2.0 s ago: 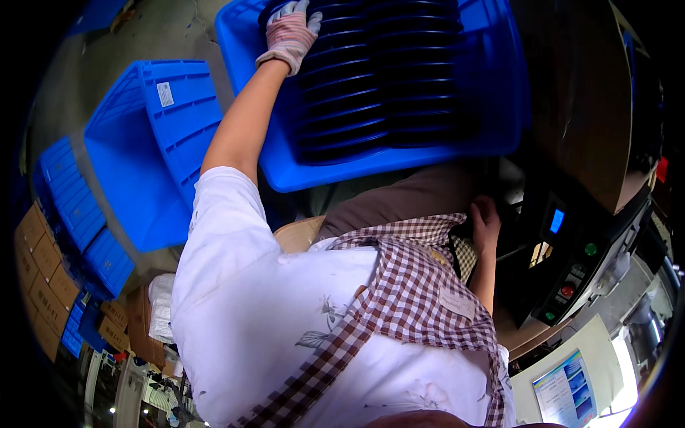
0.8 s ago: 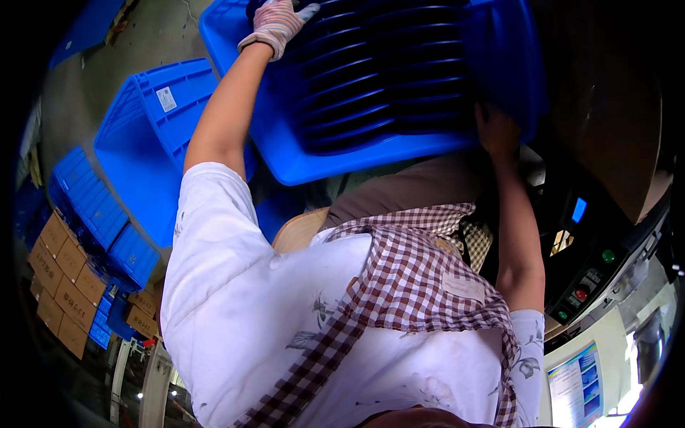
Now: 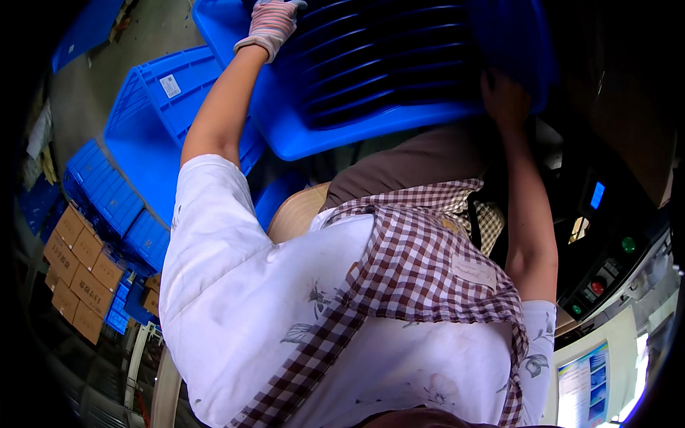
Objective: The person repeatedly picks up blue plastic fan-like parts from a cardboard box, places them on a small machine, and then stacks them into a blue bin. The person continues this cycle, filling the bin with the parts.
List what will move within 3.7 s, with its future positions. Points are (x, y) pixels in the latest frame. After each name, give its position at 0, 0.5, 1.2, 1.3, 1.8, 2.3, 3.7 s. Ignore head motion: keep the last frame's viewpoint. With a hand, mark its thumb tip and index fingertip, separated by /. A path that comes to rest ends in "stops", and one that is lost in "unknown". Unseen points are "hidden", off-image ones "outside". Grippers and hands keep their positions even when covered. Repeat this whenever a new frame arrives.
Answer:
blue plastic bin filled with reels: (380, 45) (380, 45) (380, 45) (380, 45) (380, 45) (378, 45) outside
left hand: (305, 7)/outside (325, 24)/(328, 9) (335, 51)/(346, 25) (340, 52)/(365, 45) (346, 83)/(345, 51) (346, 112)/(337, 107) (265, 85)/(260, 96)
right hand: (485, 71)/(489, 74) (479, 68)/(484, 68) (476, 64)/(481, 65) (475, 65)/(480, 64) (473, 63)/(478, 60) (474, 61)/(483, 66) (516, 29)/(518, 27)

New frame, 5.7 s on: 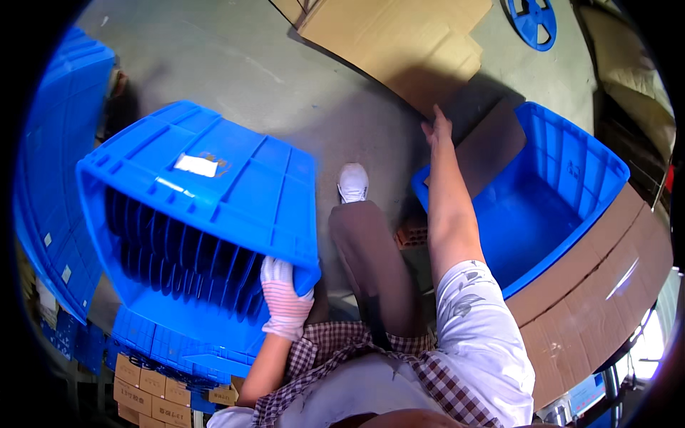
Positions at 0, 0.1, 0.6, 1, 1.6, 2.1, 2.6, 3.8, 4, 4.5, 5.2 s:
brown cardboard sheet: (391, 37) (391, 37) (398, 35) (312, 86) (204, 366) (281, 336) (158, 208) (226, 144) (255, 116) (223, 153) (184, 243)
brown cardboard sheet: hidden hidden (357, 40) (329, 88) (257, 263) (228, 413) (186, 352) (198, 314) (196, 313) (201, 311) (176, 338)
left hand: (308, 275)/(294, 252) (308, 273)/(300, 253) (314, 266)/(303, 244) (222, 317)/(217, 252) outside/(181, 400) (194, 394)/(200, 373) (173, 350)/(175, 346) (206, 321)/(204, 314) (204, 319)/(203, 312) (210, 310)/(203, 304) (193, 323)/(197, 324)
right hand: (433, 104)/(443, 114) (440, 105)/(441, 111) (446, 111)/(444, 109) (434, 263)/(427, 245) outside outside (145, 265)/(134, 234) (261, 175)/(271, 163) (285, 148)/(291, 134) (233, 186)/(236, 139) (146, 270)/(147, 262)

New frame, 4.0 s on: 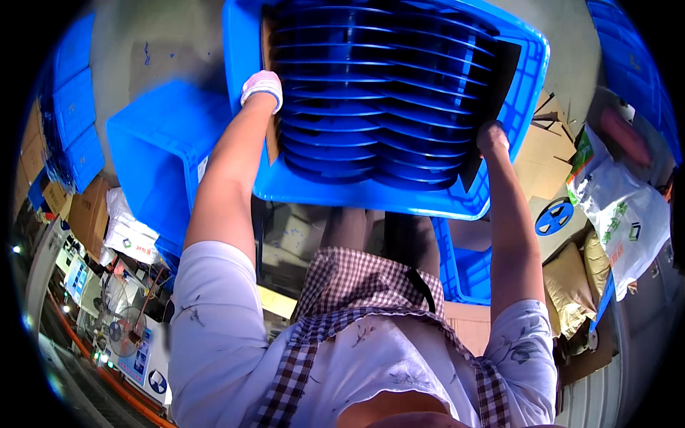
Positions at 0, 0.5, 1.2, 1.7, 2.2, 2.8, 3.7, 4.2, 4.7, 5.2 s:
left hand: (265, 98)/(266, 91) (283, 99)/(272, 87) (267, 90)/(246, 92) (267, 93)/(252, 92) (269, 92)/(253, 92) (265, 88)/(241, 87) (266, 85)/(247, 86) stops
right hand: (483, 133)/(487, 131) (481, 122)/(499, 117) (333, 14)/(337, 12) (304, 23)/(311, 21) (282, 33)/(283, 29) (362, 186)/(353, 188) (344, 161)/(341, 165) (318, 153)/(316, 154) (312, 154)/(310, 154) (374, 193)/(370, 186)

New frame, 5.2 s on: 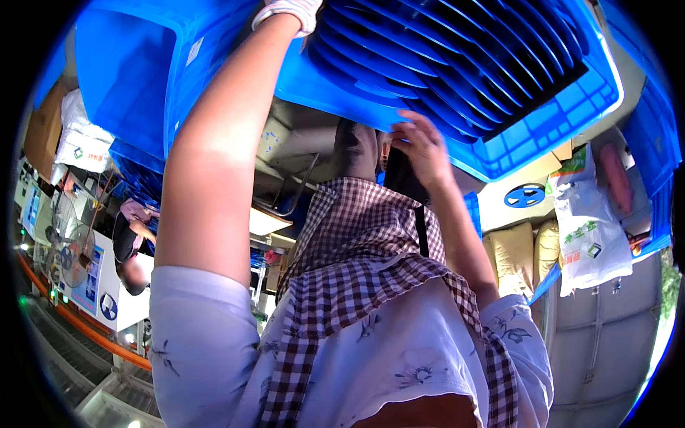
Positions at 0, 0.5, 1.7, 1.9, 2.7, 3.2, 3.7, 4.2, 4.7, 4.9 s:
blue plastic bin filled with reels: (444, 53) (444, 53) (518, 185) (553, 305) hidden hidden hidden hidden hidden hidden
brown cardboard sheet: (537, 105) (537, 105) (569, 268) (563, 332) (610, 345) (638, 320) (629, 323) (630, 347) hidden hidden
brown cardboard sheet: outside outside (348, 219) outside hidden hidden hidden hidden hidden hidden
left hand: outside outside (218, 168)/(241, 111) (227, 367)/(226, 305) unknown
right hand: (412, 123)/(405, 112) (553, 134)/(550, 126) (586, 258)/(581, 249) (575, 316)/(573, 307) (607, 324)/(609, 312) (616, 313)/(616, 300) (606, 307)/(606, 296) (651, 323)/(653, 310) unknown

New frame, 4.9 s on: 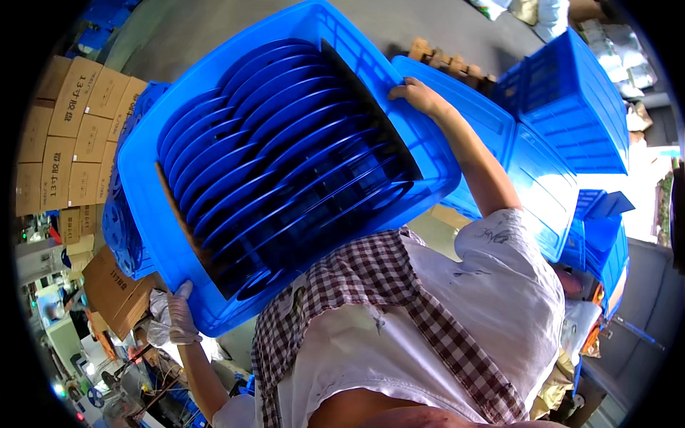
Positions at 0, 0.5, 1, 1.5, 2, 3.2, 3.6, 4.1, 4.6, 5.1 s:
blue plastic bin filled with reels: (284, 166) (295, 166) (301, 150) (377, 130) (438, 190) (462, 192) (465, 194) (460, 201) stops
brown cardboard sheet: (372, 107) (382, 98) (395, 103) (471, 122) (524, 198) (518, 163) (519, 163) (516, 183) (525, 189) (523, 188)
brown cardboard sheet: (188, 233) (202, 233) (199, 212) (283, 147) (349, 182) (383, 200) (388, 202) (385, 212) (378, 214) (382, 219)
left hand: (194, 290)/(191, 276) (205, 284)/(203, 274) (200, 263)/(194, 251) (268, 191)/(264, 185) (331, 239)/(328, 231) (375, 266)/(372, 264) (374, 268)/(372, 267) (379, 252)/(357, 249) (447, 126)/(447, 114) (443, 129)/(448, 116)
right hand: (402, 105)/(405, 103) (399, 80)/(396, 85) (403, 91)/(402, 90) (486, 124)/(493, 108) (536, 219)/(549, 198) (532, 184)/(537, 177) (531, 185)/(538, 178) (439, 278)/(452, 275) (480, 271)/(482, 275) (484, 274)/(486, 279)

